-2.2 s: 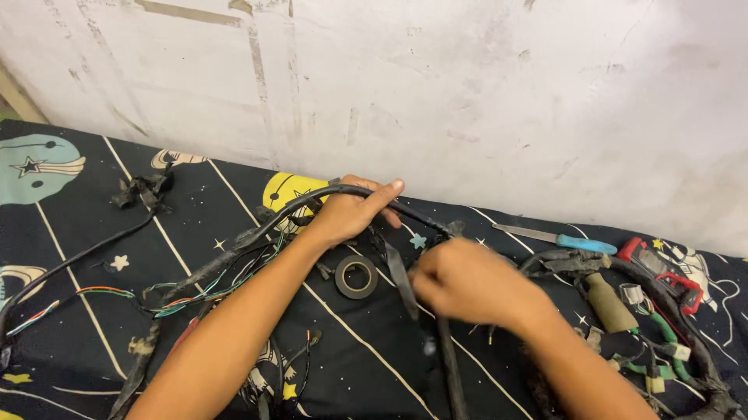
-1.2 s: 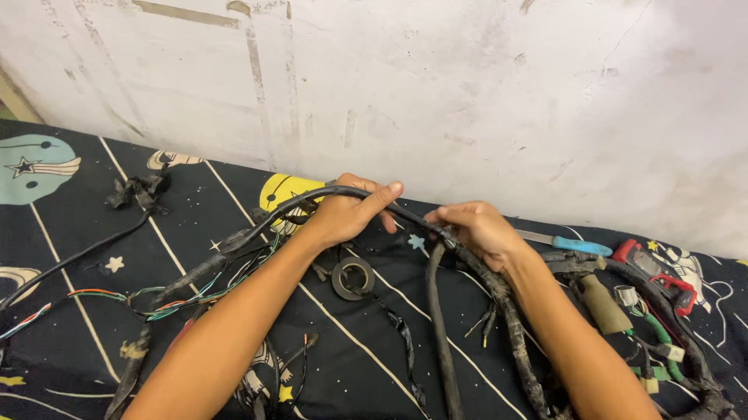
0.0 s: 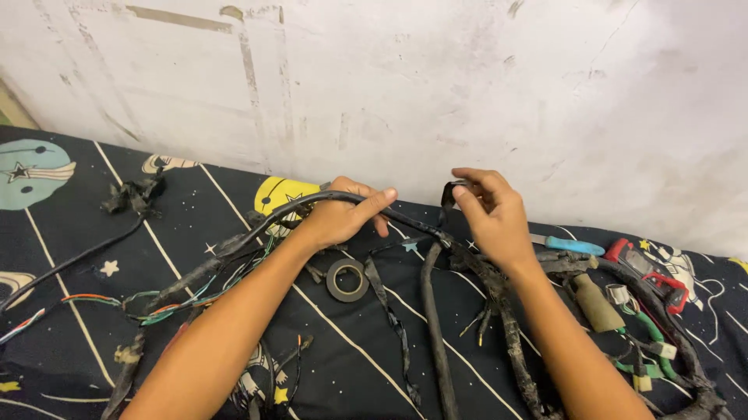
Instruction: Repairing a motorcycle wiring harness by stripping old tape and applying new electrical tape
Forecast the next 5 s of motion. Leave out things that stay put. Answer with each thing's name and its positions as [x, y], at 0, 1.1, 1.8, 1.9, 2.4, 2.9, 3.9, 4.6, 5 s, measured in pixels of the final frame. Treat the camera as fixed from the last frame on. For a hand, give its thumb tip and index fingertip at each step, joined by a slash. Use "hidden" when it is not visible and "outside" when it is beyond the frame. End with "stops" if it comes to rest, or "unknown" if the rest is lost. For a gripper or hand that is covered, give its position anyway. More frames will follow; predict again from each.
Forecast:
black motorcycle wiring harness: [397, 217] [396, 225] [394, 225] [394, 225] [395, 226] [393, 226] [367, 215] [387, 225] [381, 222]
long strip of old black tape: [376, 278] [421, 191] [395, 196] [393, 192] [405, 175] [376, 199] [342, 118] [249, 149] [199, 167]
left hand: [395, 191]/[396, 216] [402, 203]/[394, 231] [397, 209]/[386, 236] [398, 208]/[389, 234] [399, 210]/[391, 232] [400, 218]/[386, 233] [397, 215]/[379, 244] [392, 222]/[386, 229] [397, 223]/[385, 237]
right hand: [458, 188]/[455, 172] [465, 136]/[450, 139] [392, 208]/[392, 196] [391, 210]/[381, 184] [414, 167]/[409, 155] [371, 185]/[371, 188] [326, 129]/[332, 99] [227, 134]/[216, 124] [165, 107]/[193, 155]

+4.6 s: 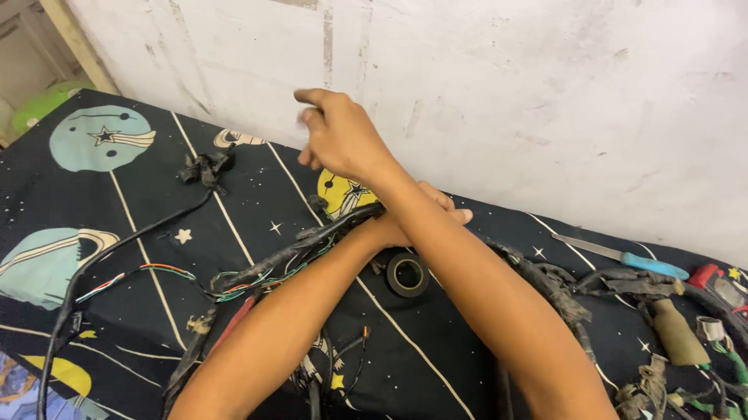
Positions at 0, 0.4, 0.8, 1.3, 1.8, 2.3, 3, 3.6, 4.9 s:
black motorcycle wiring harness: [450, 222] [447, 219] [449, 219] [418, 208] [444, 196] [430, 196] [429, 189] [430, 201] [427, 195]
long strip of old black tape: [328, 131] [276, 145] [225, 158] [237, 173] [237, 173] [237, 173] [237, 173] hidden hidden
short scrap of old black tape: hidden hidden hidden hidden hidden hidden [399, 182] [387, 173] [414, 148]
left hand: [456, 219]/[447, 225] [466, 222]/[450, 234] [462, 217]/[447, 239] [483, 231]/[460, 229] [478, 277]/[449, 225] [385, 209]/[391, 182] [398, 187]/[396, 183] [376, 169]/[368, 170] [394, 165]/[407, 141]
right hand: [307, 116]/[295, 104] [254, 84]/[271, 134] [220, 133]/[262, 155] [394, 197]/[392, 189] [424, 184]/[426, 179] [412, 192]/[420, 199] [416, 187]/[421, 201] [411, 199]/[420, 194] [410, 193]/[411, 181]

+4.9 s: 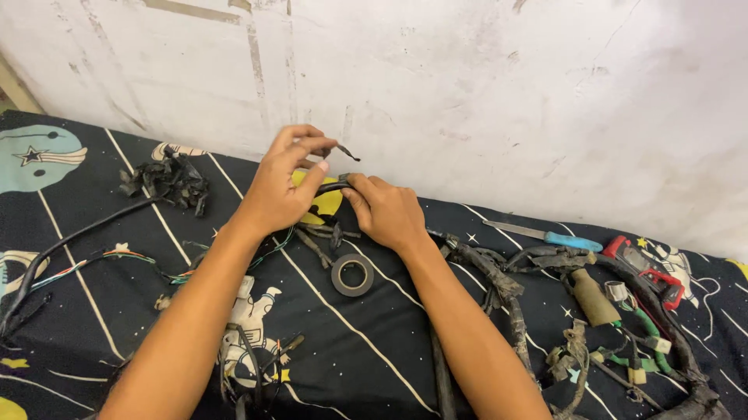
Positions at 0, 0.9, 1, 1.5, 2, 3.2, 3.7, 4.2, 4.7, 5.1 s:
black motorcycle wiring harness: [362, 192] [359, 184] [360, 185] [360, 183] [359, 180] [356, 179] [354, 178] [349, 192] [343, 191] [344, 197]
short scrap of old black tape: hidden hidden hidden hidden hidden [292, 158] [289, 173] [298, 177] [301, 174] [289, 166]
left hand: [324, 166]/[334, 143] [198, 158]/[201, 160] [214, 160]/[218, 161] [297, 167]/[306, 147] [316, 198]/[312, 177] [272, 124]/[295, 127] [305, 173]/[309, 175] [306, 174]/[304, 176] [297, 161]/[293, 182] [301, 156]/[281, 185]
right hand: [345, 191]/[347, 181] [349, 187]/[354, 176] [348, 187]/[355, 176] [349, 184]/[354, 173] [349, 184]/[356, 171] [351, 182]/[356, 175] [350, 182]/[355, 177] [314, 191]/[307, 166] [314, 183]/[313, 175] [311, 188]/[313, 184]

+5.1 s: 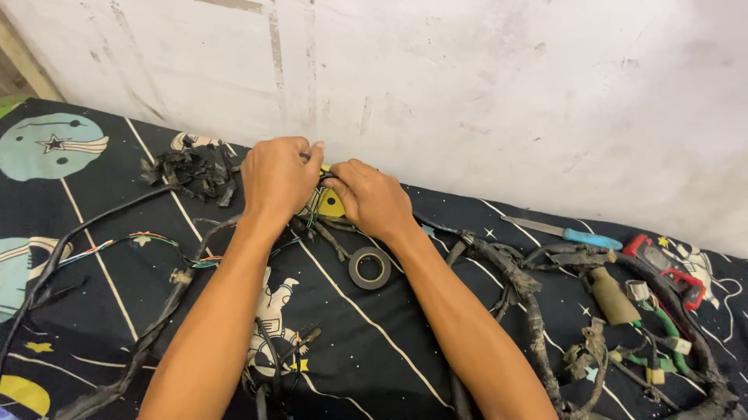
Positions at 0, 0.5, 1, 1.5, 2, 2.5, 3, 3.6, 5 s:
short scrap of old black tape: [307, 159] [308, 167] [250, 138] [187, 107] [183, 136] hidden hidden hidden hidden
left hand: [319, 149]/[299, 178] [277, 129]/[278, 152] [189, 95]/[182, 117] [193, 106]/[176, 116] [163, 150]/[166, 145] [183, 125]/[170, 142] [189, 120]/[180, 113] [244, 122]/[238, 126] [348, 199]/[344, 191]
right hand: [329, 181]/[331, 177] [320, 186]/[324, 183] [328, 186]/[330, 180] [344, 189]/[332, 172] [343, 189]/[333, 177] [341, 190]/[334, 181] [342, 191]/[334, 183] [355, 220]/[353, 214] [389, 219]/[383, 194]

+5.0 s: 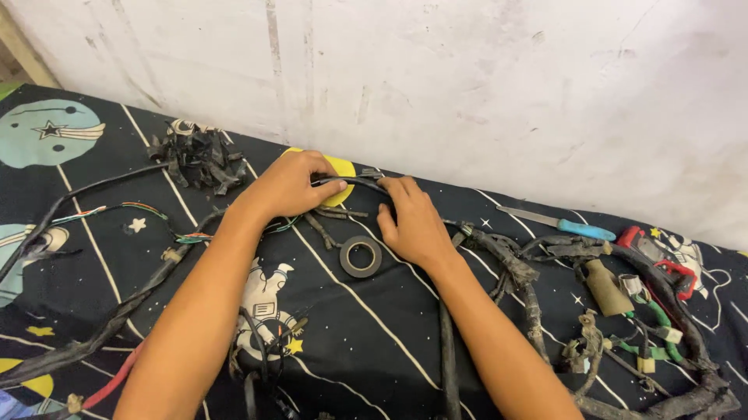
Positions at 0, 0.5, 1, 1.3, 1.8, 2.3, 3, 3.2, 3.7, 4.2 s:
black motorcycle wiring harness: [368, 184] [368, 184] [370, 185] [372, 187] [374, 205] [382, 216] [385, 206] [386, 207] [385, 205] [386, 196]
roll of black electrical tape: [361, 257] [349, 266] [341, 265] [355, 223] [388, 186] [383, 173] [380, 177] [367, 186] [386, 173] [395, 168]
left hand: [343, 186]/[340, 179] [345, 185]/[338, 182] [345, 185]/[339, 179] [354, 181]/[353, 165] [375, 194]/[382, 163] [372, 182]/[379, 172] [378, 205]/[383, 147] [349, 186]/[378, 155] [381, 190]/[374, 148] [379, 188]/[379, 155]
right hand: [384, 207]/[378, 183] [354, 237]/[354, 221] [343, 298]/[344, 243] [338, 255]/[351, 212] [375, 201]/[409, 165] [370, 205]/[394, 178] [396, 190]/[395, 180] [396, 197]/[401, 166] [390, 194]/[401, 181] [390, 193]/[395, 174]

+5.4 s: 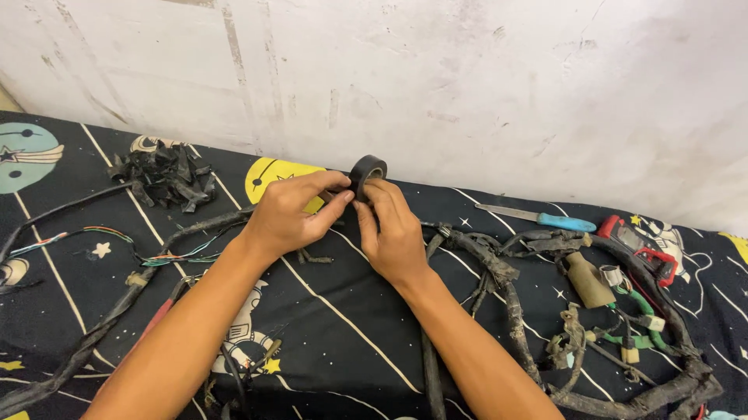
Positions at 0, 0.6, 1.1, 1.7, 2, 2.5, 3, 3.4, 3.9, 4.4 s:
black motorcycle wiring harness: [356, 202] [360, 200] [356, 202] [352, 209] [354, 204] [352, 206] [349, 204] [351, 203] [347, 211] [343, 211]
roll of black electrical tape: [368, 177] [368, 175] [368, 174] [360, 181] [368, 177] [361, 179] [362, 179] [360, 177] [348, 186] [348, 191]
left hand: [346, 193]/[349, 182] [353, 194]/[347, 177] [347, 187]/[341, 163] [335, 187]/[333, 188] [347, 184]/[351, 170] [334, 185]/[334, 183] [340, 182]/[340, 173] [336, 180]/[335, 181] [328, 194]/[325, 195] [324, 193]/[324, 193]
right hand: [358, 200]/[362, 187] [362, 198]/[363, 186] [358, 196]/[362, 185] [355, 203]/[355, 189] [359, 198]/[362, 184] [353, 201]/[355, 188] [352, 199]/[358, 185] [353, 198]/[357, 185] [343, 209]/[345, 194] [337, 211]/[347, 195]

